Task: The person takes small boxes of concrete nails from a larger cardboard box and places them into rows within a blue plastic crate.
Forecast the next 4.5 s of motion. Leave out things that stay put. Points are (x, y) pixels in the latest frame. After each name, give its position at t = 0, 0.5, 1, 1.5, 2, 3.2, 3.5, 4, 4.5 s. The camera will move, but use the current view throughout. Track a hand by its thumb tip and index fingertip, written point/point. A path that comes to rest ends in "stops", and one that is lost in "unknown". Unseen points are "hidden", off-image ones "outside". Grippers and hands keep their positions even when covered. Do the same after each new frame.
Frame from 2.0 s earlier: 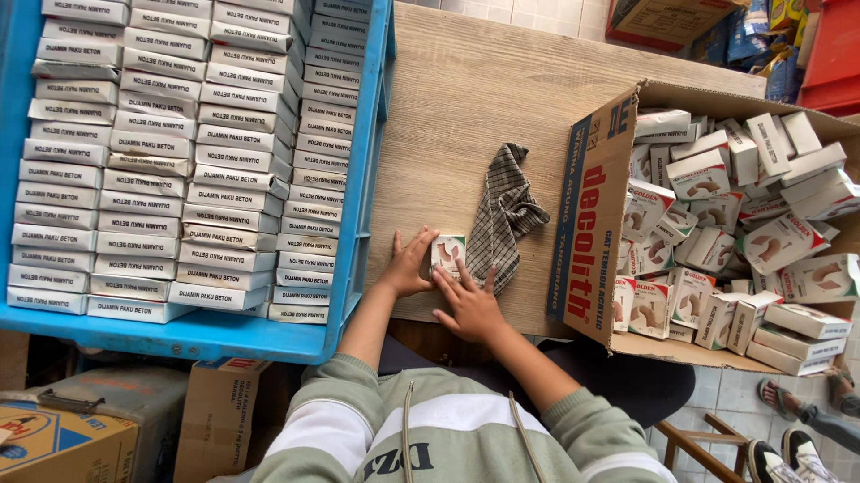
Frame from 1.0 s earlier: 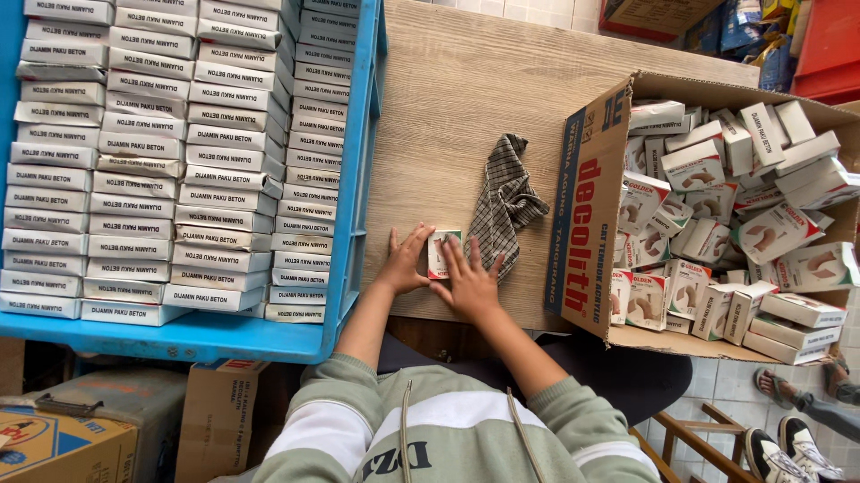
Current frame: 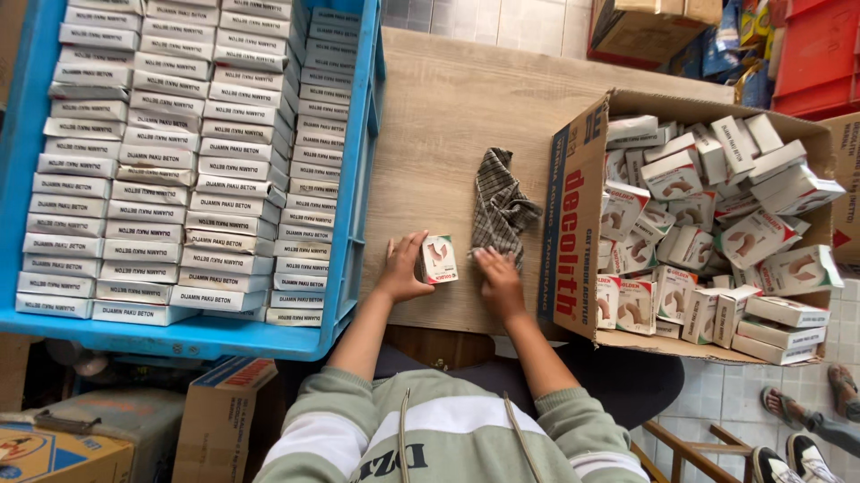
small white nail box with red and green print: (438, 259) (443, 256) (449, 251) (452, 249) (447, 253) (451, 245) (440, 235) stops
gray plaid cloth: (500, 208) (493, 213) (492, 212) (492, 209) (493, 210) (497, 207) (494, 200) stops
left hand: (431, 292)/(429, 231) (439, 289)/(443, 232) (449, 283)/(451, 233) (453, 282)/(455, 230) (449, 282)/(451, 230) (442, 277)/(437, 215) (437, 264)/(429, 212) stops
right hand: (486, 274)/(473, 253) (456, 280)/(438, 256) (454, 285)/(450, 249) (453, 297)/(459, 244) (452, 295)/(449, 242) (476, 267)/(466, 245) (430, 275)/(449, 221) (431, 278)/(454, 219) (431, 271)/(453, 217)

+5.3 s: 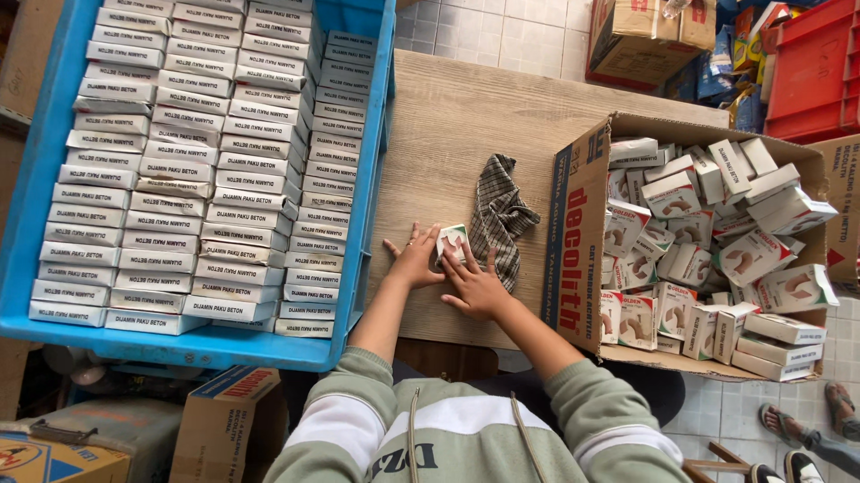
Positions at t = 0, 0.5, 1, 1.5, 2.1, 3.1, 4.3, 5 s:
right hand: (440, 297)/(441, 258) (442, 296)/(440, 262) (444, 295)/(444, 263) (444, 245)/(454, 219) (437, 260)/(452, 229) (452, 274)/(450, 237) (446, 273)/(441, 243) (469, 295)/(452, 284)

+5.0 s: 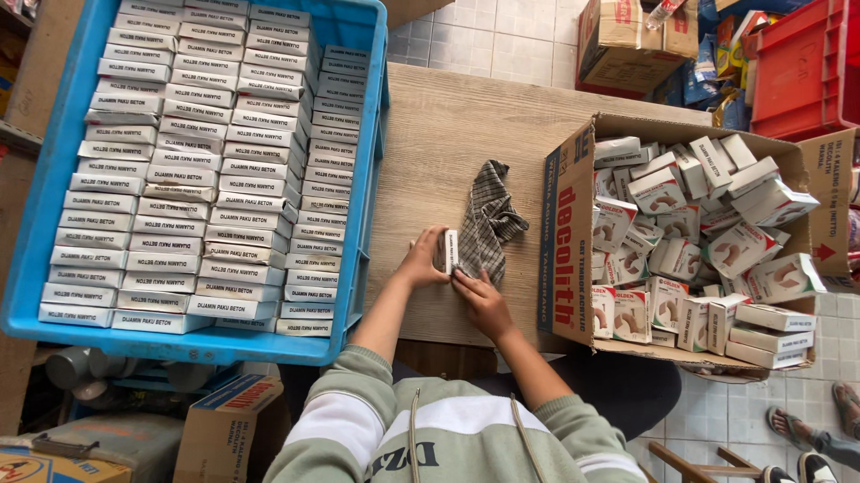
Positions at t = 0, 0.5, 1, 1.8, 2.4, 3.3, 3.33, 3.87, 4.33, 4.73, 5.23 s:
small white nail box with red and green print: (450, 251) (442, 264) (443, 264) (435, 257) (325, 293) (200, 321) (200, 321) (207, 314) (221, 311) (218, 315) (227, 334)
gray plaid cloth: (490, 219) (496, 222) (496, 221) (505, 224) stops
left hand: (447, 281)/(448, 226) (439, 295)/(433, 245) (438, 296)/(435, 245) (445, 285)/(410, 242) (364, 306)/(301, 274) (236, 354)/(179, 321) (236, 354)/(180, 321) (192, 320)/(197, 312) (202, 317)/(189, 301) (206, 327)/(179, 254) (273, 323)/(247, 231)
right hand: (467, 292)/(450, 281) (442, 297)/(444, 268) (446, 304)/(441, 273) (459, 276)/(465, 247) (381, 306)/(377, 260) (237, 347)/(202, 338) (239, 346)/(202, 338) (242, 336)/(207, 333) (244, 338)/(214, 319) (248, 337)/(229, 288) (207, 264)/(272, 239)

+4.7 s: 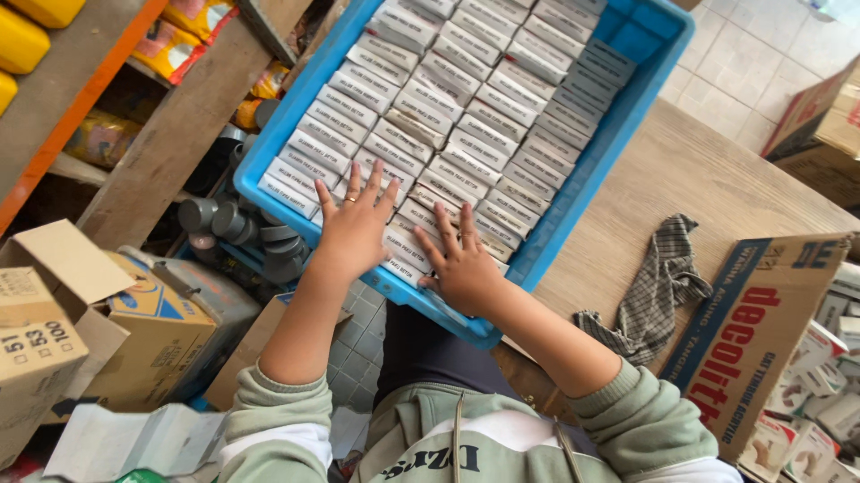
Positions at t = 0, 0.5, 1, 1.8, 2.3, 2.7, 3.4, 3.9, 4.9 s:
small white nail box with red and green print: (406, 254) (409, 273) stops
left hand: (390, 258)/(399, 183) (442, 282)/(459, 187) (458, 246)/(480, 156) (513, 186)/(521, 108) (520, 159)/(529, 78) (521, 161)/(524, 79) (535, 148)/(522, 69) (531, 155)/(521, 72) (771, 366)/outside
right hand: (417, 284)/(417, 231) (438, 209)/(476, 205) (461, 181)/(501, 177) (549, 90)/(566, 112) (549, 55)/(570, 73) (548, 44)/(582, 51) (581, 4)/(603, 26) (510, 53)/(546, 21) (792, 422)/(842, 413)

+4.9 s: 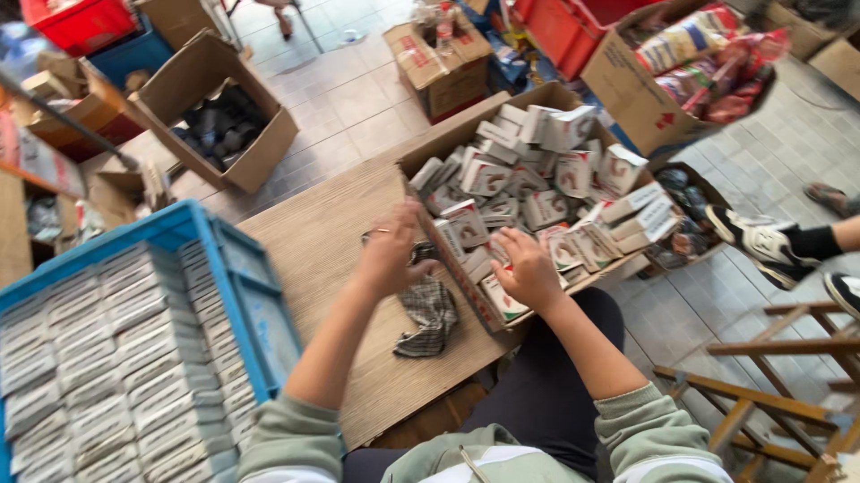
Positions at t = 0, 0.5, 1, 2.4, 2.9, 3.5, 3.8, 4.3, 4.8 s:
gray plaid cloth: (426, 306) (426, 306) (426, 306) (426, 306) (426, 306) (402, 265) (391, 279) (389, 277) (389, 287)
stack of small white nail boxes: (640, 217) (643, 208) (584, 193) (508, 241) stops
small white nail box with red and green print: hidden hidden hidden (507, 250) (442, 288) (376, 347) (373, 352) (371, 352) (376, 343)
left hand: (433, 267)/(414, 207) (604, 255)/(614, 193) (586, 224)/(550, 169) (512, 268)/(498, 239) (443, 325)/(419, 263) (390, 372)/(353, 337) (391, 377)/(359, 337) stops
right hand: (492, 265)/(493, 235) (602, 236)/(638, 207) (616, 173)/(628, 160) (514, 276)/(521, 215) (459, 317)/(446, 263) (420, 339)/(398, 329) (373, 388)/(367, 335) (376, 388)/(362, 344) (370, 394)/(357, 354)

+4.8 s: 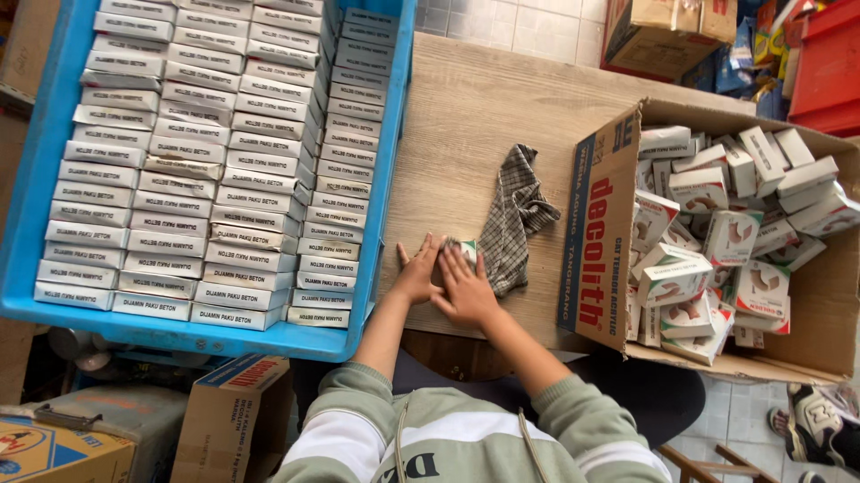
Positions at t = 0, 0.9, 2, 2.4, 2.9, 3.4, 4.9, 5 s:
gray plaid cloth: (515, 219) (515, 222) (515, 227) (514, 231) (518, 238) (518, 224) (517, 230) (517, 231)
small white nail box with red and green print: (461, 258) (460, 258) (458, 257) (457, 261) (458, 266) (469, 254) (478, 262) (474, 269)
left hand: (444, 293)/(444, 237) (442, 293)/(444, 239) (444, 293)/(444, 238) (446, 295)/(446, 237) (448, 297)/(448, 238) (465, 282)/(471, 228) (477, 293)/(487, 237) (475, 299)/(484, 240)
right hand: (429, 298)/(439, 254) (429, 295)/(439, 254) (435, 294)/(440, 256) (448, 303)/(443, 270) (491, 302)/(468, 283) (455, 290)/(465, 255) (501, 295)/(483, 277) (512, 283)/(499, 264)

